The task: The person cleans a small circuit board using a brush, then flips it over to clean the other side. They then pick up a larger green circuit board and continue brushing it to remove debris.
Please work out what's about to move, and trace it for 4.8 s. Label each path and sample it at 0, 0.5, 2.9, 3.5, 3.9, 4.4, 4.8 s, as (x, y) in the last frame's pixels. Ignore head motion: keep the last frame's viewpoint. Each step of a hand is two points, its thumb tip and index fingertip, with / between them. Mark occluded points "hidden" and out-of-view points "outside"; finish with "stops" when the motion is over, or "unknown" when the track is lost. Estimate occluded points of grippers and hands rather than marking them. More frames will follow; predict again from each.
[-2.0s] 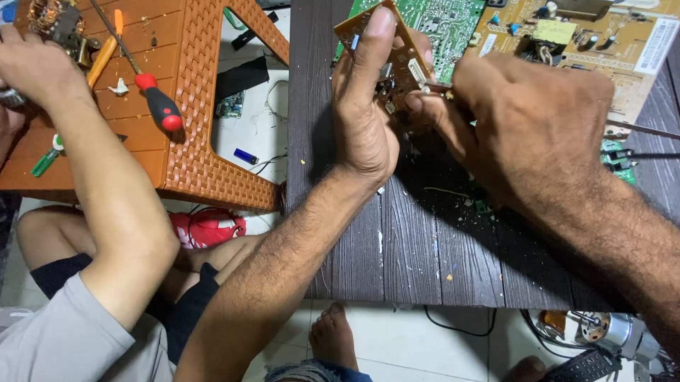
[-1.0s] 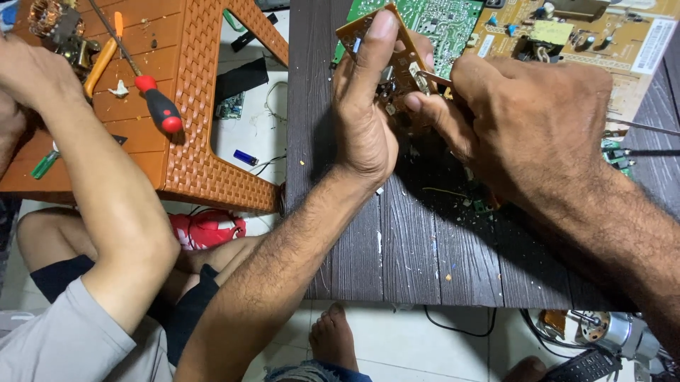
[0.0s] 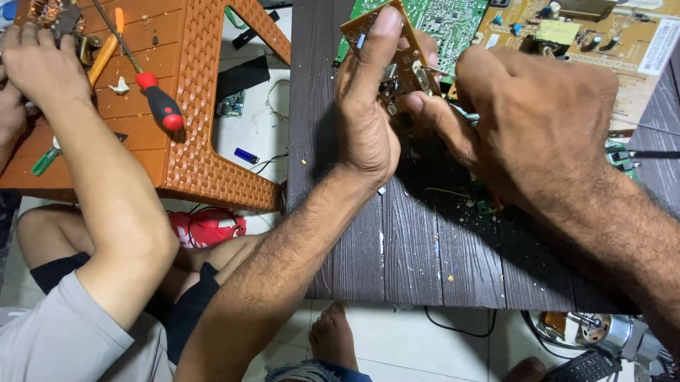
small circuit board, brown on one side and green on the other: (403, 66) (401, 66) (385, 81) stops
yellow-handled brush: hidden hidden (505, 160) (505, 160) (505, 160) (486, 173) (599, 61)
orange hacksaw blade: (618, 119) (621, 120) (434, 118) stops
left hand: (392, 28)/(422, 60) (390, 23)/(421, 56) outside/(373, 18) outside/(374, 18) outside/(378, 11) (346, 6)/(375, 16) (349, 7)/(380, 14)

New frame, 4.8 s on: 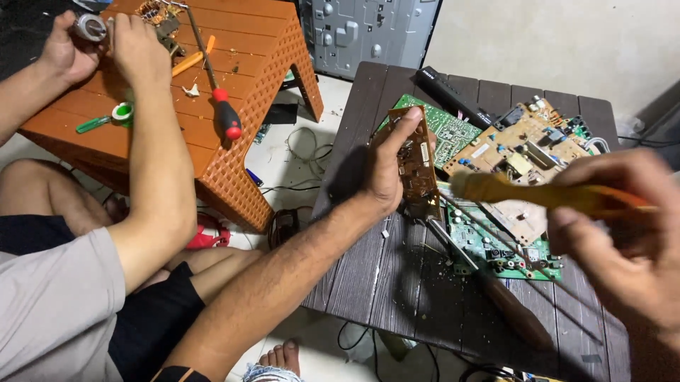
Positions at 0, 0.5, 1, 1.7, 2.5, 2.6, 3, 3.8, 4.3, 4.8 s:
yellow-handled brush: (542, 195) (494, 182) (477, 185) (450, 196) (459, 201) (446, 211) (454, 215) (465, 196) (462, 179) (456, 184)
left hand: (414, 118)/(425, 126) (413, 119)/(421, 115) (415, 119)/(428, 137) (416, 118)/(427, 131) (414, 116)/(424, 122) (415, 115)/(425, 124) (412, 117)/(424, 125) (413, 112)/(447, 110) (371, 102)/(438, 109) (366, 103)/(433, 111)
right hand: (552, 214)/(557, 187) (515, 215)/(511, 192) (514, 227)/(484, 206) (479, 240)/(454, 236) (479, 243)/(457, 246) (476, 245)/(458, 249) (479, 249)/(460, 250) (488, 235)/(475, 241) (481, 214)/(462, 199) (479, 223)/(459, 218)

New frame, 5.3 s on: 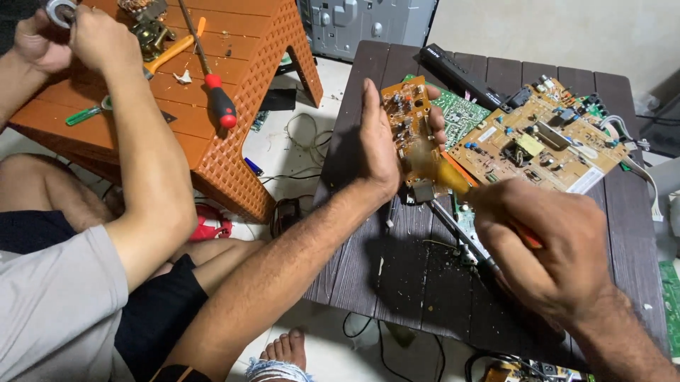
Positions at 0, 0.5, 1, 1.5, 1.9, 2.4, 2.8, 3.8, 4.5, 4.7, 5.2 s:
yellow-handled brush: (464, 186) (455, 198) (448, 201) (443, 199) (445, 172) (457, 164) (448, 209) (448, 193) (492, 135) (470, 178) (449, 167)
left hand: (364, 84)/(436, 96) (367, 84)/(438, 97) (366, 84)/(435, 96) (367, 83)/(437, 94) (367, 85)/(438, 96) (369, 84)/(441, 97) (369, 86)/(441, 100) (369, 84)/(445, 97) (377, 95)/(436, 87) stops
right hand: (485, 217)/(464, 217) (478, 215)/(451, 212) (470, 215)/(451, 215) (469, 218)/(450, 221) (470, 213)/(453, 209) (483, 212)/(463, 213) (479, 218)/(460, 223) (478, 210)/(465, 213) (509, 190)/(491, 169) (504, 204)/(479, 204) (471, 215)/(449, 204)

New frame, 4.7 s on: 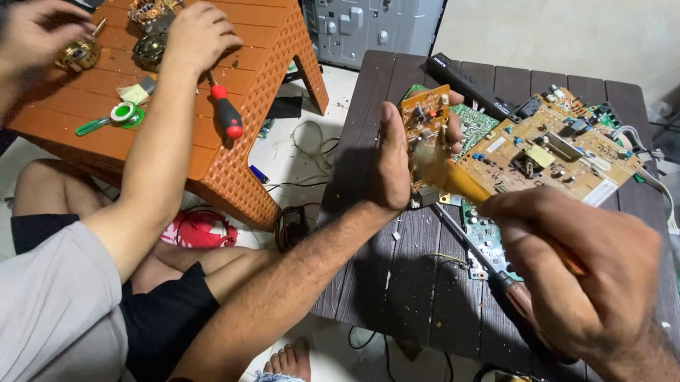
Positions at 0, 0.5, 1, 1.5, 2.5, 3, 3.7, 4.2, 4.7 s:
small circuit board, brown on one side and green on the other: (427, 145) (427, 145) (426, 145) (428, 146) (425, 140) (418, 137) (417, 137) (418, 137) (411, 138)
yellow-handled brush: (480, 195) (458, 184) (451, 187) (442, 197) (462, 188) (442, 213) (441, 203) (448, 196) (506, 184)
left hand: (384, 109)/(454, 101) (385, 111)/(455, 102) (386, 111)/(455, 104) (386, 113)/(454, 106) (379, 108)/(451, 97) (373, 102)/(443, 92) (372, 101)/(442, 95) (373, 100)/(443, 94) (362, 97)/(434, 93)
right hand: (516, 223)/(490, 222) (482, 233)/(459, 221) (461, 233)/(449, 225) (456, 242)/(442, 241) (480, 236)/(459, 233) (463, 242)/(450, 244) (460, 239)/(446, 236) (467, 238)/(455, 237) (524, 223)/(506, 214)

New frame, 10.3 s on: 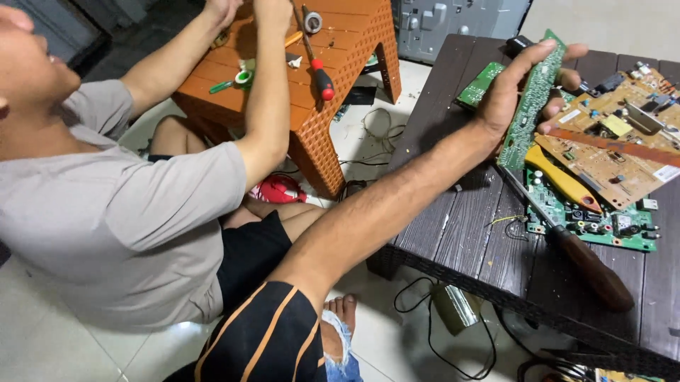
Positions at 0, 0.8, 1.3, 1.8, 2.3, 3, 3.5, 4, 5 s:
small circuit board, brown on one side and green on the other: (531, 101) (544, 90) (542, 94) (542, 88) (551, 106) (534, 133) stops
orange hacksaw blade: hidden hidden hidden (618, 75) (583, 96) outside outside outside outside
left hand: (546, 46)/(586, 48) (560, 29)/(610, 29) (549, 31)/(608, 37) (548, 17)/(611, 21) (559, 43)/(624, 33) (538, 70)/(588, 77) (537, 72)/(588, 83) (537, 73)/(589, 89) (532, 71)/(584, 88)

